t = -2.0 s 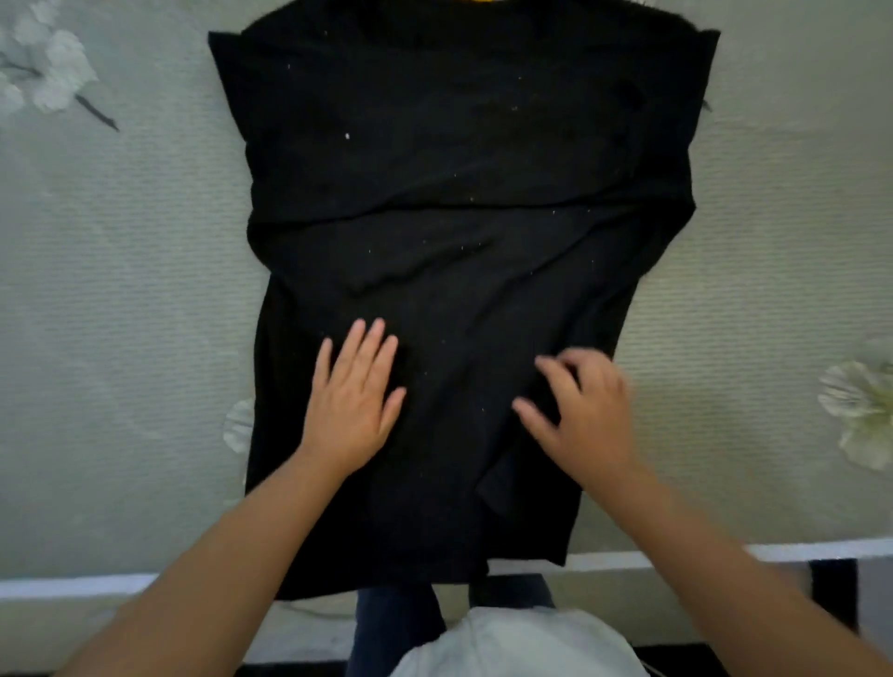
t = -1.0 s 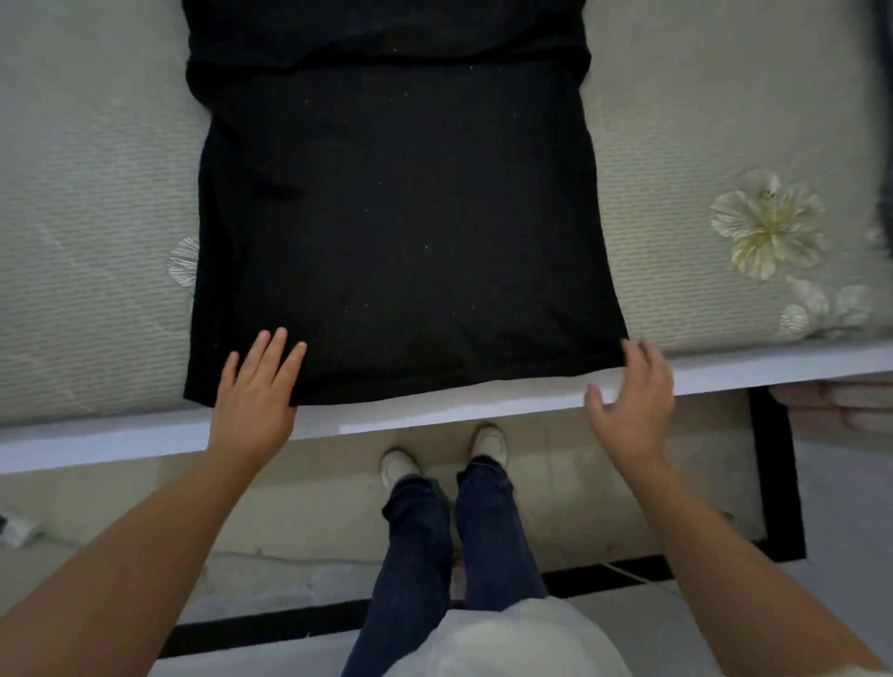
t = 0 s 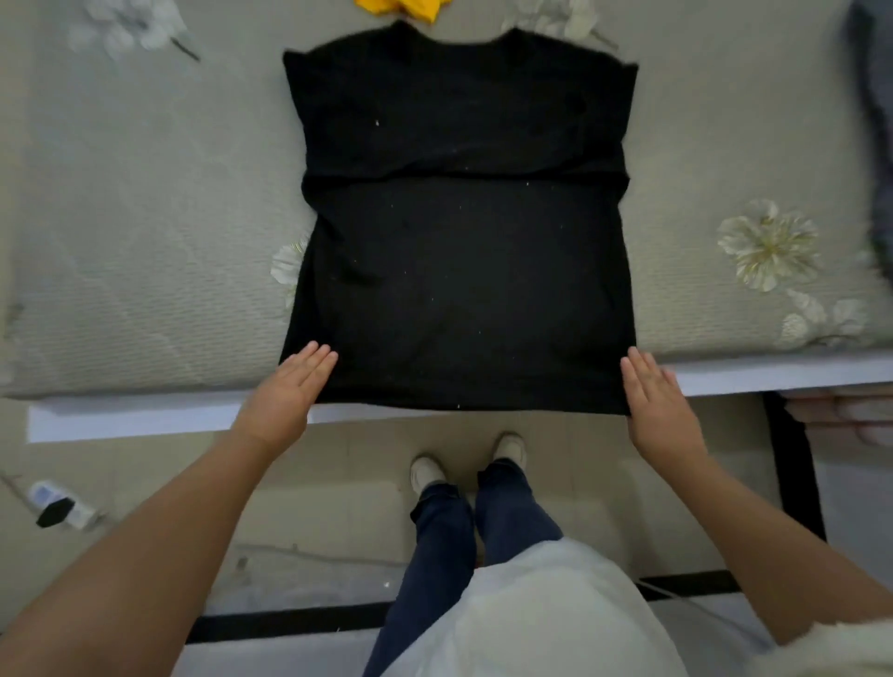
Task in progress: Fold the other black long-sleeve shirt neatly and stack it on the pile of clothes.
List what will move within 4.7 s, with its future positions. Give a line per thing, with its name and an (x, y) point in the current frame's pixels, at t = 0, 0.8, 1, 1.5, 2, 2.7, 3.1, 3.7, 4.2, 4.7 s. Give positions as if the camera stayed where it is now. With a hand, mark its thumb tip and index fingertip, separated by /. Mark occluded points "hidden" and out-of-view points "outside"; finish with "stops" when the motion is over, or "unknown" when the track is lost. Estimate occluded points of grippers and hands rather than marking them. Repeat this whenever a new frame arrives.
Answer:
black long-sleeve shirt: (465, 223) (471, 124) (473, 125) (463, 142) (501, 169) (575, 106) (538, 157) (534, 169) (827, 62) outside
left hand: (270, 403)/(319, 357) (324, 29)/(335, 27) (322, 1)/outside (400, 125)/(391, 109) (600, 97)/(646, 86) outside/(594, 9) (430, 142)/(436, 152) (415, 189)/(461, 165) (757, 0)/outside outside
right hand: (651, 406)/(632, 357) (644, 43)/(645, 27) (625, 18)/outside (591, 162)/(625, 161) (607, 182)/(612, 188) (692, 114)/(696, 94) (514, 250)/(506, 244) (543, 260)/(548, 235) (886, 180)/outside outside

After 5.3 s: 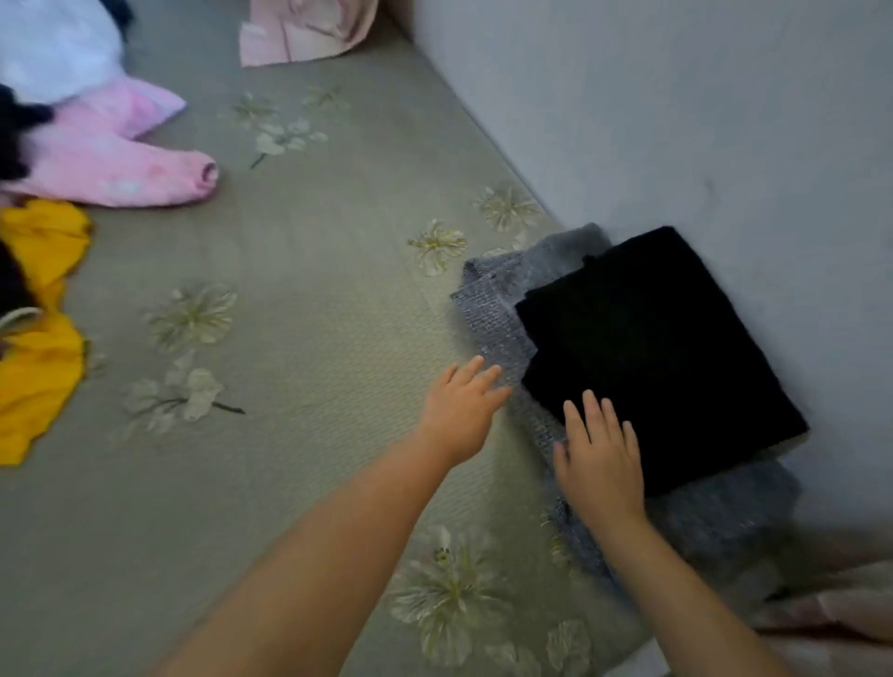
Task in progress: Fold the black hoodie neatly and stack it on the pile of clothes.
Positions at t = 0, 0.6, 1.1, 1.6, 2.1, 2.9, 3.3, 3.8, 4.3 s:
black hoodie with cream hood: (13, 279) (13, 279) (13, 279) (13, 279) (13, 279) (13, 279) (13, 279) (34, 244) outside
left hand: (490, 400)/(509, 373) outside unknown
right hand: (561, 468)/(572, 419) outside unknown

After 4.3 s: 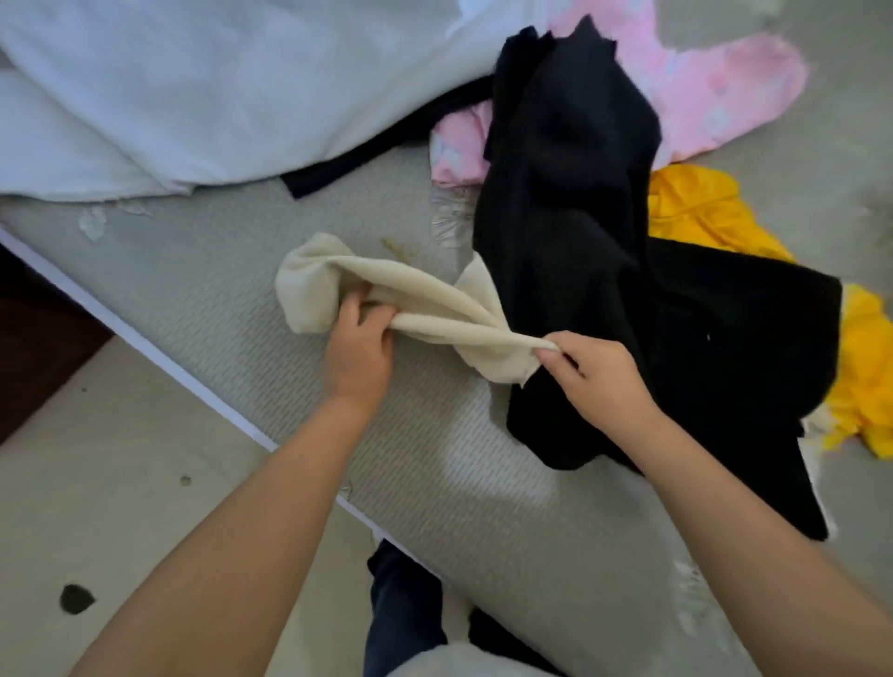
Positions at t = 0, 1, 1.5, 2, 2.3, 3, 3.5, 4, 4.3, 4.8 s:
black hoodie with cream hood: (593, 286) (764, 531) (733, 557) (787, 578) outside outside outside (775, 665) (729, 671) (824, 553)
left hand: (390, 325)/(396, 313) (883, 581)/(867, 547) outside/(892, 520) outside unknown
right hand: (535, 347)/(530, 357) outside outside outside outside unknown

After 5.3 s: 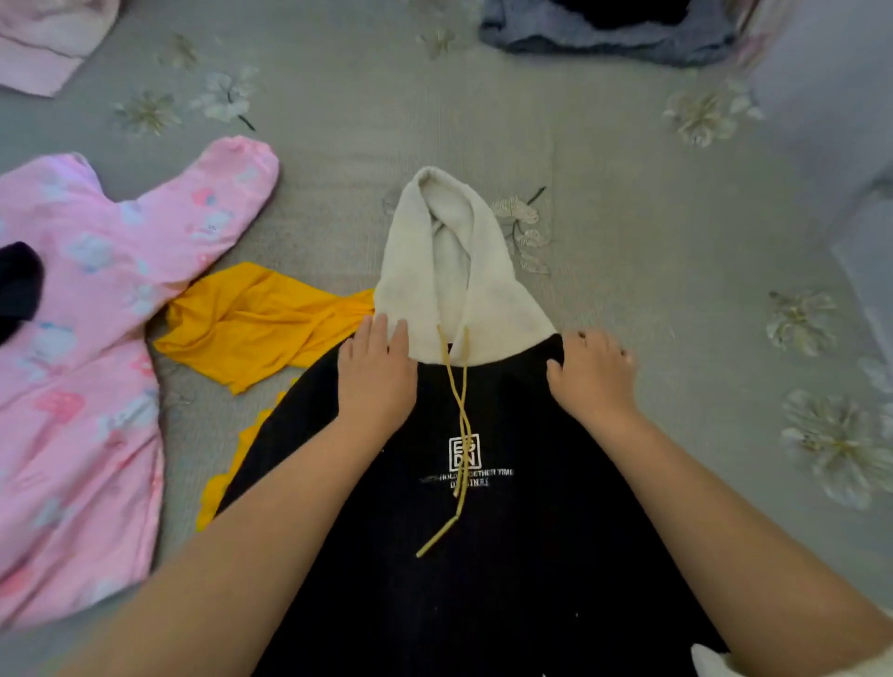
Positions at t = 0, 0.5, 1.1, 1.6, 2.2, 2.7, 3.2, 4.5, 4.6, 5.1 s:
black hoodie with cream hood: (467, 530) (467, 579) (494, 566) (483, 558) (492, 594) (471, 577) (476, 543) (482, 553) (473, 563) (455, 605)
left hand: (412, 354)/(395, 310) (484, 506)/(464, 442) (539, 501)/(515, 443) (638, 573)/(631, 504) (348, 498)/(328, 465) (380, 512)/(374, 501) (407, 428)/(372, 421) (399, 449)/(383, 407) (364, 469)/(351, 428) outside
right hand: (555, 353)/(567, 339) (689, 516)/(697, 521) (758, 469)/(789, 442) (799, 596)/(813, 568) (551, 554)/(502, 523) (599, 546)/(558, 493) (599, 371)/(589, 351) (582, 467)/(596, 430) (545, 488)/(553, 447) (353, 643)/(356, 576)

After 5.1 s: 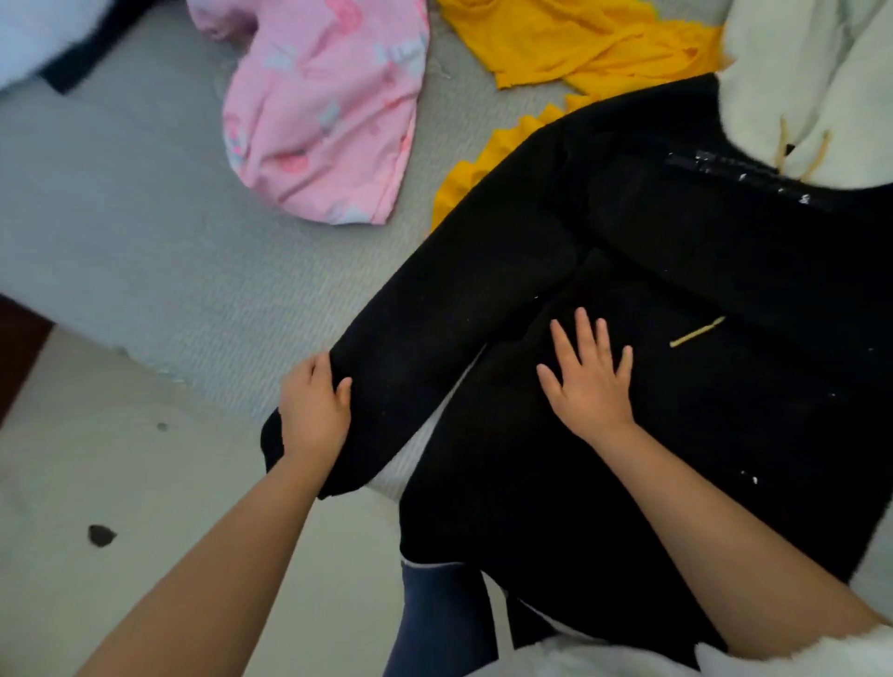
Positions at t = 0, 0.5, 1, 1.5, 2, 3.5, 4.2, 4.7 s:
black hoodie with cream hood: (656, 377) (655, 373) (785, 390) (705, 381) (719, 356) (708, 326) (728, 250) (708, 376)
left hand: (340, 378)/(330, 363) (296, 198)/(311, 180) outside (636, 234)/(643, 204) (643, 178)/(627, 160) (678, 138)/(664, 81) (665, 126)/(630, 88) (703, 190)/(674, 164)
right hand: (538, 364)/(554, 318) (572, 356)/(583, 307) (888, 469)/outside (777, 343)/(786, 305) outside outside/(891, 165) (892, 30)/outside (841, 400)/(796, 360)

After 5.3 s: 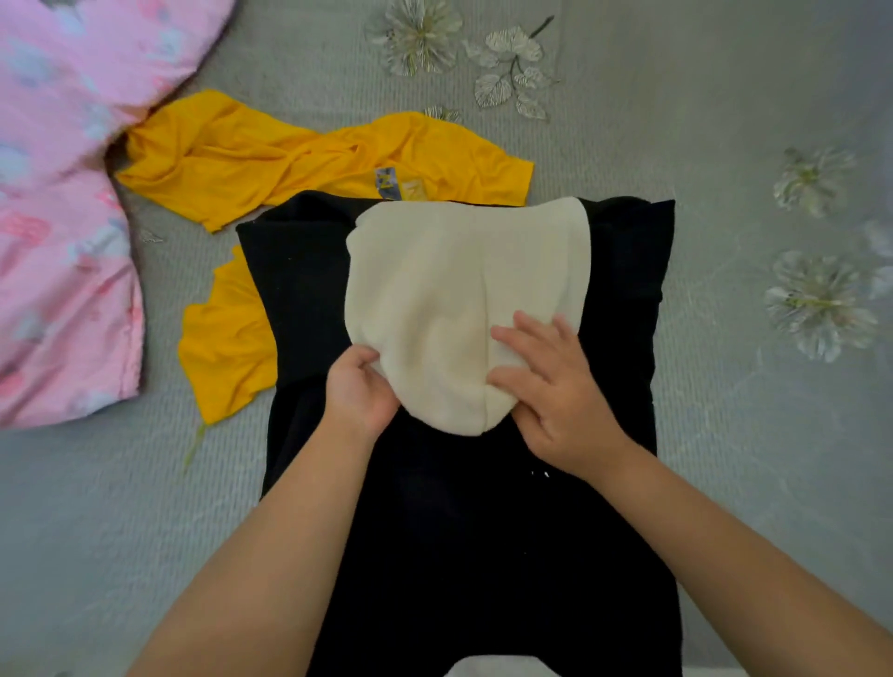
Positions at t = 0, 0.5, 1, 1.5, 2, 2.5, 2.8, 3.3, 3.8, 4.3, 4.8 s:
black hoodie with cream hood: (467, 440) (467, 439) (463, 450) (467, 490) (472, 506) (475, 491) (480, 506) outside outside (483, 503) (471, 446)
left hand: (386, 356)/(395, 325) (400, 438)/(405, 394) outside/(407, 638) outside/(383, 614) outside/(495, 629) outside/(378, 624) outside/(386, 675) outside outside (270, 358)/(278, 333) (332, 420)/(308, 378)
right hand: (505, 386)/(484, 376) (481, 459)/(461, 411) outside/(562, 648) (706, 676)/(648, 608) outside/(667, 655) (668, 675)/(628, 631) outside/(590, 635) outside outside (701, 406)/(684, 416) (635, 415)/(665, 388)

